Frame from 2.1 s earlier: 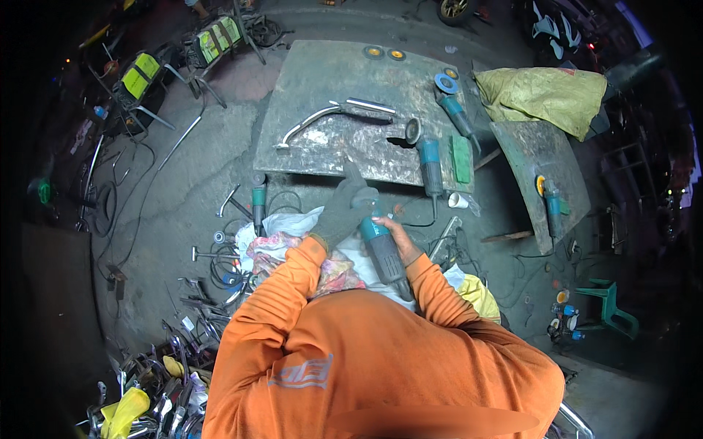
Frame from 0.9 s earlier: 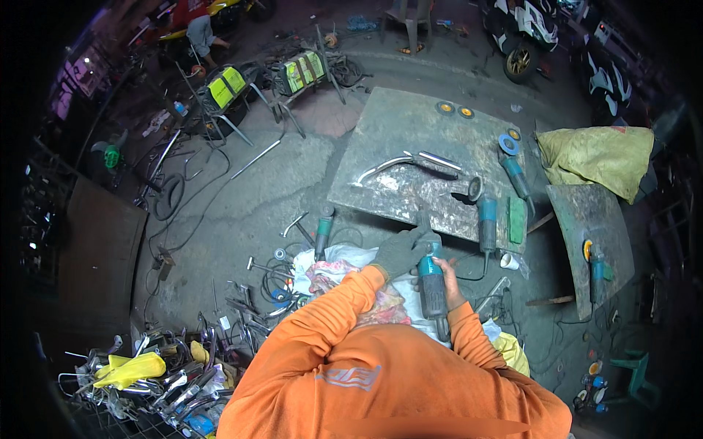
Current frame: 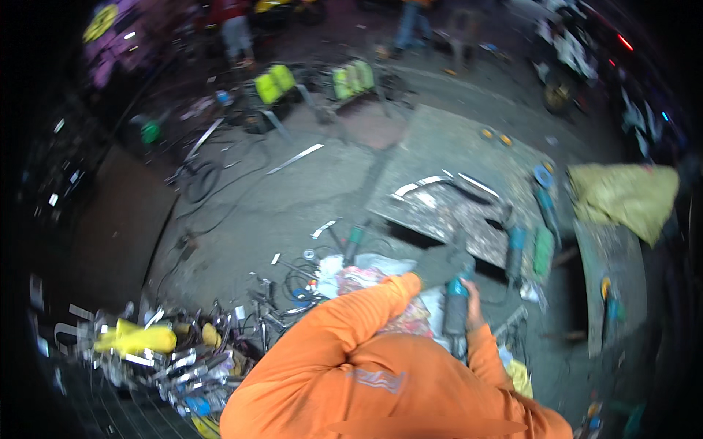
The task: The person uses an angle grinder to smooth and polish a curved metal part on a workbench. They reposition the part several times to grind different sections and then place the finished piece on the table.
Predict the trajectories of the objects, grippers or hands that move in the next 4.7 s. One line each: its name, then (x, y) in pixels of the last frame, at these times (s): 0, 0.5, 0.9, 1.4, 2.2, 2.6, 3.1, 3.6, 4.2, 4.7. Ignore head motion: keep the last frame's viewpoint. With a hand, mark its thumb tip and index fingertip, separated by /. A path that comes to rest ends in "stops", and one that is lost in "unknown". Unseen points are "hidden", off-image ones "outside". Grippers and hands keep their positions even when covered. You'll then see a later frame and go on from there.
teal and grey straight grinder: (457, 290) (453, 284) (469, 297) (452, 287) (442, 272) (450, 267) (439, 262) (432, 254) (430, 250) (437, 263)
curved chrome metal bracket: (445, 181) (445, 181) (460, 169) (435, 173) (446, 197) (448, 196) (423, 207) (433, 197) (429, 191) (435, 198)
left hand: (461, 263)/(458, 248) (478, 199)/(483, 185) (461, 174)/(462, 168) (438, 179)/(440, 167) (442, 204)/(449, 192) (440, 202)/(449, 191) (439, 206)/(438, 192) (432, 205)/(431, 192) (431, 195)/(429, 185) (436, 195)/(436, 188)
right hand: (463, 279)/(452, 285) (458, 285)/(442, 289) (477, 299)/(456, 293) (457, 278)/(443, 279) (450, 261)/(432, 267) (457, 256)/(438, 263) (448, 250)/(438, 253) (438, 246)/(424, 250) (439, 247)/(425, 250) (444, 251)/(428, 258)

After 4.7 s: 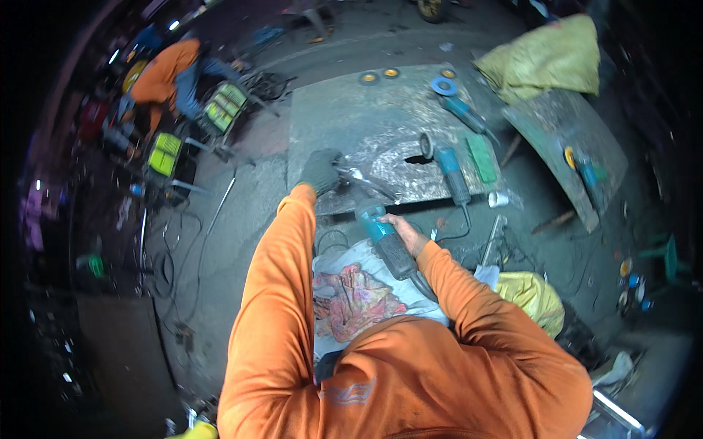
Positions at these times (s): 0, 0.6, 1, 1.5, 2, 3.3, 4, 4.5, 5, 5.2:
curved chrome metal bracket: (342, 172) (348, 174) (349, 174) (333, 176) (335, 175) (346, 157) stops
left hand: (342, 169)/(338, 162) (345, 173)/(347, 166) (346, 177)/(348, 167) (356, 176)/(358, 169) (359, 175)/(362, 167) (342, 158)/(347, 153) (344, 158)/(351, 151) (350, 156)/(357, 149) (343, 156)/(349, 150) (343, 156)/(347, 151)
right hand: (379, 217)/(371, 230) (382, 218)/(376, 232) (383, 214)/(377, 227) (381, 215)/(377, 229) (379, 215)/(374, 225) (387, 211)/(375, 217) (391, 213)/(378, 220) (392, 209)/(377, 219) (390, 211)/(378, 220) (386, 211)/(379, 222)

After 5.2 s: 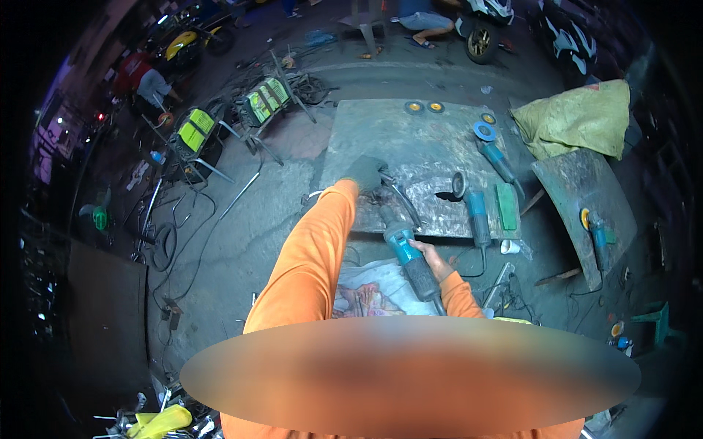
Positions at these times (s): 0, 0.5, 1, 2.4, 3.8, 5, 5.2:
teal and grey straight grinder: (404, 248) (411, 247) (456, 282) (456, 270) (453, 271) (443, 265) (439, 265)
curved chrome metal bracket: (379, 179) (375, 174) (368, 166) (373, 158) (447, 164) (397, 230) (387, 231)
left hand: (379, 178)/(384, 174) (367, 174)/(372, 169) (394, 165)/(394, 164) (419, 155)/(388, 153) (424, 195)/(421, 188) (420, 205)/(428, 187) (410, 212)/(418, 193)
right hand: (410, 239)/(401, 248) (413, 241)/(409, 254) (460, 278)/(456, 279) (452, 275)/(462, 259) (453, 265)/(449, 264) (449, 254)/(436, 265) (445, 254)/(433, 267)

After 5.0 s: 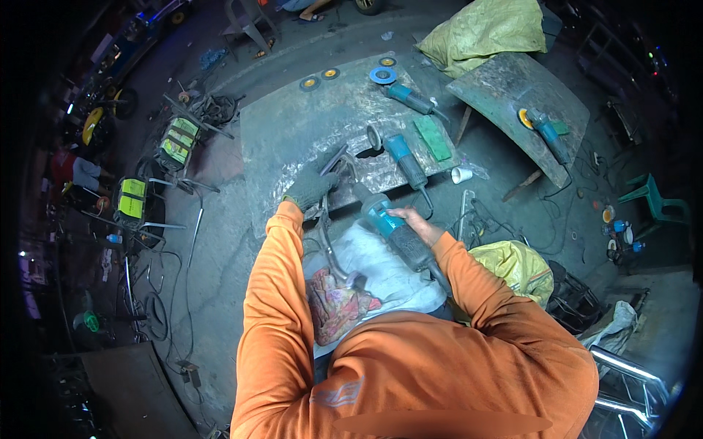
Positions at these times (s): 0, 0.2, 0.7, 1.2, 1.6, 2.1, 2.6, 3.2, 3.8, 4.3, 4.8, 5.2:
teal and grey straight grinder: (388, 222) (385, 223) (385, 223) (381, 223) (371, 231) (357, 231) (367, 223) (367, 219) (360, 221) (360, 214) (367, 213) (379, 224)
curved chrome metal bracket: (325, 209) (317, 213) (317, 212) (317, 213) (305, 187) (293, 193) (307, 183) (313, 175) (318, 170) (305, 174) (315, 169) (286, 176)
left hand: (336, 175)/(339, 154) (330, 186)/(332, 164) (316, 188)/(317, 172) (320, 187)/(320, 170) (314, 167)/(314, 155) (291, 191)/(295, 181) (299, 190)/(306, 184) (303, 183)/(311, 179) (309, 177)/(311, 171) (299, 184)/(307, 177) (305, 180)/(308, 174) (284, 181)/(288, 173)
right hand: (388, 210)/(383, 224) (383, 211)/(381, 227) (382, 216)/(382, 229) (379, 210)/(378, 224) (367, 222)/(368, 235) (352, 223)/(356, 236) (357, 222)/(366, 219) (363, 214)/(367, 218) (358, 209)/(359, 228) (355, 209)/(363, 217) (361, 205)/(367, 217) (379, 215)/(378, 230)

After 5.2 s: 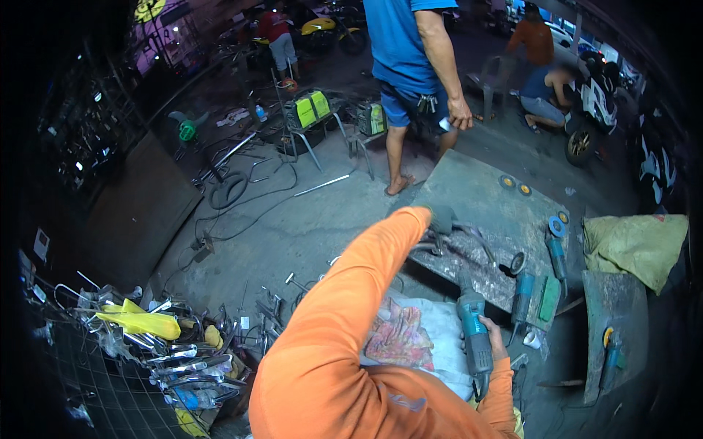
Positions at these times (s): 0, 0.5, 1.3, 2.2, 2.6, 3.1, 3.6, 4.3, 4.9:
teal and grey straight grinder: (473, 320) (485, 340) (469, 321) (460, 308) stops
curved chrome metal bracket: (448, 228) (428, 239) (459, 251) (450, 248) (452, 250) (455, 250) (454, 250) (460, 250) (463, 253)
left hand: (445, 231)/(450, 228) (445, 207)/(440, 208) (474, 210)/(465, 213) (452, 209)/(451, 217) (448, 209)/(449, 217) (459, 208)/(452, 218) (462, 208)/(453, 217) (470, 209)/(457, 217) (479, 218)/(447, 209)
right hand: (481, 315)/(467, 323) (494, 343)/(478, 338) (469, 323)/(468, 319) (457, 310)/(458, 309) (460, 307)/(457, 312) (465, 307)/(458, 315) (466, 306)/(452, 313) stops

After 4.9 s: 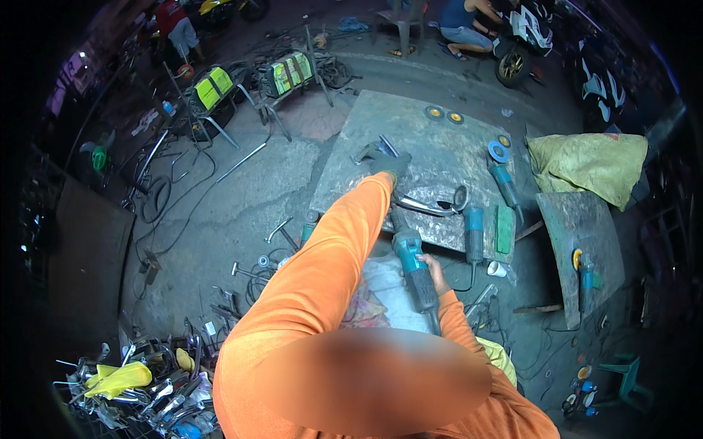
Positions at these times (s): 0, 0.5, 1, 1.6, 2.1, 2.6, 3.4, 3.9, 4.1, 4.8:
teal and grey straight grinder: (412, 257) (417, 258) (410, 259) (397, 255) (399, 255) (388, 255) (388, 260) (388, 257) (389, 256) (398, 254)
curved chrome metal bracket: (398, 198) (397, 198) (394, 198) (386, 196) (385, 194) (366, 190) (357, 196) stops
left hand: (407, 157)/(370, 154) (408, 159)/(374, 154) (404, 157)/(379, 160) (393, 163)/(387, 146) (367, 176)/(375, 168) (333, 213)/(335, 201) (348, 240)/(339, 232) (353, 242)/(346, 233) (349, 244)/(343, 235) (356, 239)/(351, 229)
right hand: (420, 255)/(404, 263) (428, 255)/(406, 263) (420, 257)/(405, 266) (399, 255)/(392, 261) (400, 254)/(393, 260) (387, 254)/(381, 258) (387, 261)/(384, 262) (386, 258)/(384, 260) (387, 260)/(387, 258) (402, 252)/(397, 257)

